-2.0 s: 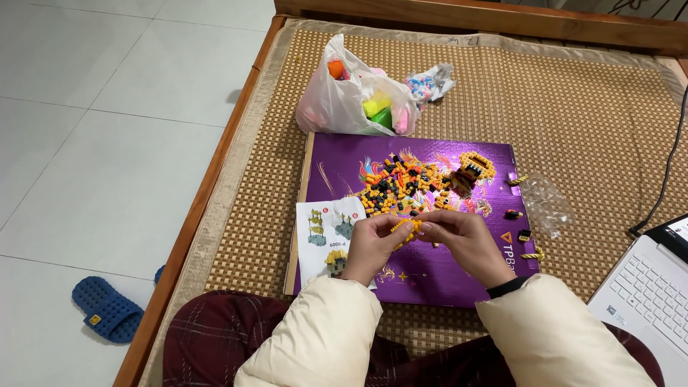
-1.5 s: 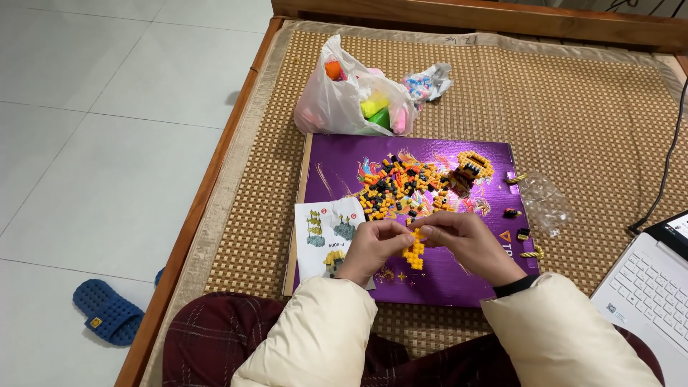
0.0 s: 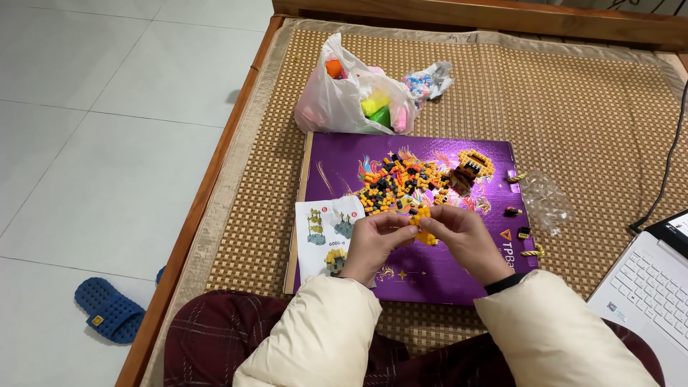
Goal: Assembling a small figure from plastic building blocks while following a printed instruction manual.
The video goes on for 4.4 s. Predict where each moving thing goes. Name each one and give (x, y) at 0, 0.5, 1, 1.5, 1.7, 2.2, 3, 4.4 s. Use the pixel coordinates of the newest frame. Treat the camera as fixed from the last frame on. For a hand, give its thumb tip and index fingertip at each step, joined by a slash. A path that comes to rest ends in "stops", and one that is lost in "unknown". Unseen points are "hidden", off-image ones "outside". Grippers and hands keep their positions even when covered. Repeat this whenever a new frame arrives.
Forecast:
flat yellow block assembly: (423, 226) (424, 225) (416, 230) (410, 250) (415, 262) (418, 258) (469, 172) (423, 235)
yellow and black block figure head: (470, 169) (470, 169) (470, 169) (470, 169) (470, 169) (470, 169) (484, 159) (396, 248)
left hand: (420, 230)/(411, 221) (423, 230)/(414, 220) (415, 224)/(409, 216) (412, 250)/(403, 233) (417, 262)/(402, 240) (420, 252)/(409, 238) (406, 227)/(409, 225) (384, 219)/(406, 226)
right hand: (420, 221)/(414, 219) (421, 220)/(416, 220) (427, 221)/(419, 216) (409, 258)/(412, 221) (415, 275)/(414, 246) (414, 272)/(409, 250) (465, 184)/(473, 171) (420, 247)/(420, 225)

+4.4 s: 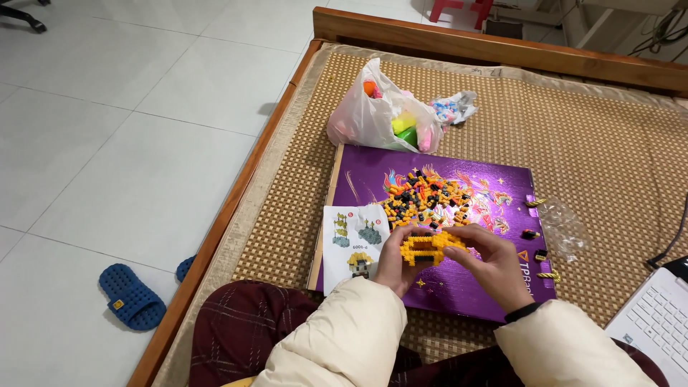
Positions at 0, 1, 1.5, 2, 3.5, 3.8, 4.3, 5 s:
flat yellow block assembly: (448, 241) (427, 253) (441, 247) hidden hidden hidden hidden hidden
yellow and black block figure head: (421, 250) (432, 254) (438, 243) (440, 234) (442, 235) (435, 229) (448, 233) (442, 238)
left hand: (412, 223)/(432, 231) (419, 223)/(436, 230) (451, 258)/(444, 230) (452, 255)/(436, 216) (445, 249)/(435, 208) (443, 245)/(433, 215) (455, 254)/(436, 214) (452, 261)/(444, 217)
right hand: (445, 252)/(445, 231) (423, 262)/(426, 240) (437, 257)/(446, 227) (450, 249)/(450, 226) (453, 254)/(457, 222) (458, 239)/(454, 213) (449, 249)/(451, 211) (455, 250)/(452, 233)

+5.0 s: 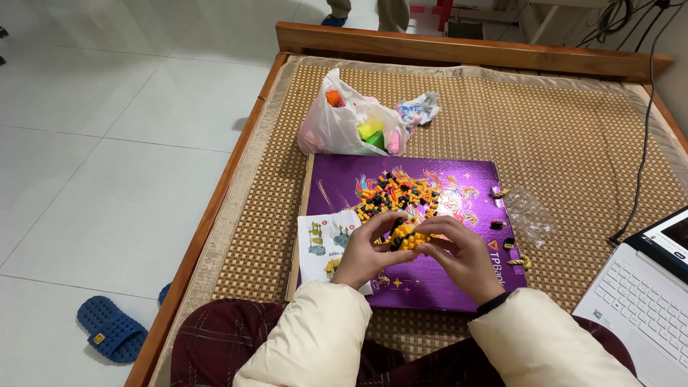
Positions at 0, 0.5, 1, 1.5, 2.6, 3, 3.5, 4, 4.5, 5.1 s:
left hand: (417, 258)/(407, 216) (418, 252)/(404, 211) (389, 232)/(400, 207) (387, 231)/(401, 211) (397, 227)/(401, 215) (400, 226)/(404, 214) (421, 255)/(409, 210) (420, 258)/(412, 216) (408, 233)/(415, 223) (404, 240)/(407, 237)
right hand: (420, 247)/(416, 231) (420, 242)/(421, 217) (408, 256)/(407, 226) (408, 254)/(410, 233) (418, 243)/(412, 223) (423, 240)/(419, 218) (423, 247)/(421, 221) (423, 247)/(422, 220) (434, 228)/(427, 221) (431, 232)/(423, 227)

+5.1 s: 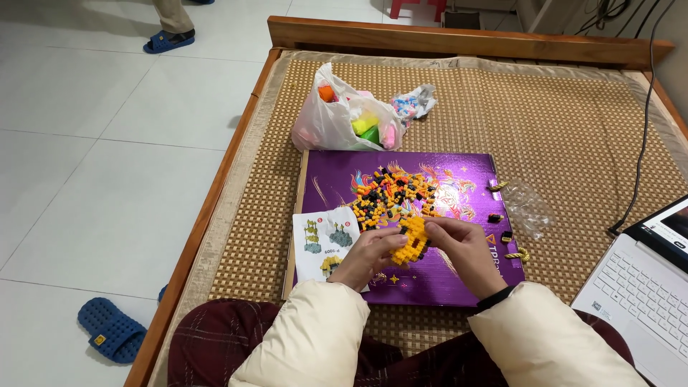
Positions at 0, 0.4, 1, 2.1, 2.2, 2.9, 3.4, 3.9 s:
yellow and black block figure head: (411, 241) (409, 242) (416, 238) (408, 224) (408, 225) (412, 238) stops
left hand: (401, 237)/(404, 233) (410, 242)/(413, 232) (403, 221)/(408, 226) (407, 236)/(394, 236) (407, 238)/(394, 238) (403, 231)/(408, 224) (403, 238)/(386, 203) (410, 241)/(405, 214)
right hand: (428, 228)/(420, 223) (424, 229)/(418, 221) (428, 222)/(418, 217) (411, 243)/(412, 210) (412, 245)/(414, 210) (423, 236)/(425, 227) (418, 237)/(422, 224) (402, 261)/(408, 210)

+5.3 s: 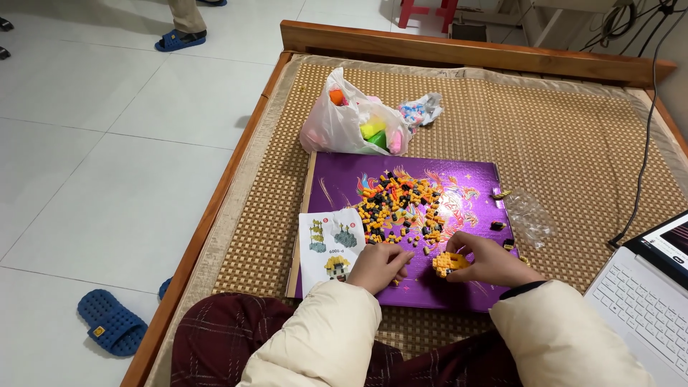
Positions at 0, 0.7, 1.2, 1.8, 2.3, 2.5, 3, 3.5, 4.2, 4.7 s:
yellow and black block figure head: (449, 264) (444, 251) (447, 253) (447, 249) (475, 226) (472, 227) (441, 225) (369, 199) (413, 222) (417, 229)
left hand: (410, 254)/(409, 268) (389, 244)/(391, 228) (397, 243)/(396, 238) (397, 239)/(398, 232) (400, 243)/(399, 237) (400, 243)/(399, 239) (418, 247)/(411, 212) (375, 203)/(358, 194) (417, 232)/(405, 207) (421, 238)/(415, 215)
right hand: (448, 278)/(450, 254) (439, 263)/(448, 238) (446, 222)/(447, 229) (445, 266)/(438, 240) (461, 236)/(473, 216) (460, 235)/(471, 216) (435, 235)/(434, 210) (434, 238)/(432, 231) (438, 211)/(444, 198) (425, 220)/(423, 210)

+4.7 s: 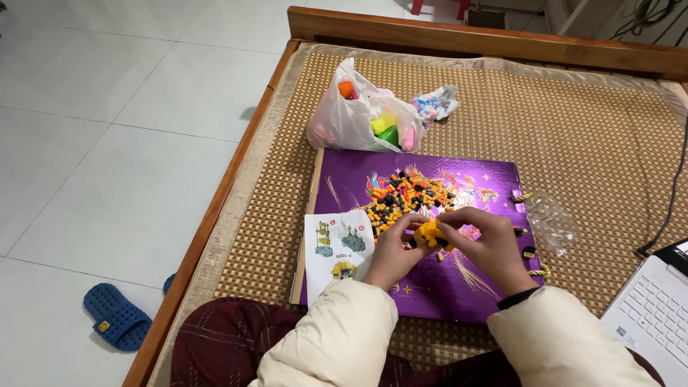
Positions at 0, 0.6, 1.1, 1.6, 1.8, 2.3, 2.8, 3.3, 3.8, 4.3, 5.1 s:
yellow and black block figure head: (431, 236) (427, 231) (427, 231) (435, 237) (438, 239) (436, 240) (439, 236) (410, 218) (426, 224) stops
left hand: (435, 246)/(429, 221) (431, 241)/(424, 217) (433, 241)/(423, 219) (445, 249)/(436, 222) (446, 250)/(437, 224) (445, 252)/(436, 225) (442, 248)/(431, 222) (414, 227)/(399, 206) (428, 235)/(416, 208) stops
right hand: (441, 227)/(438, 217) (437, 229)/(433, 225) (440, 231)/(432, 226) (439, 228)/(434, 221) (439, 231)/(435, 223) (436, 234)/(435, 227) (451, 217)/(446, 213) (447, 250)/(449, 238) (450, 220)/(451, 213) (452, 222)/(448, 215) (450, 233)/(448, 216)

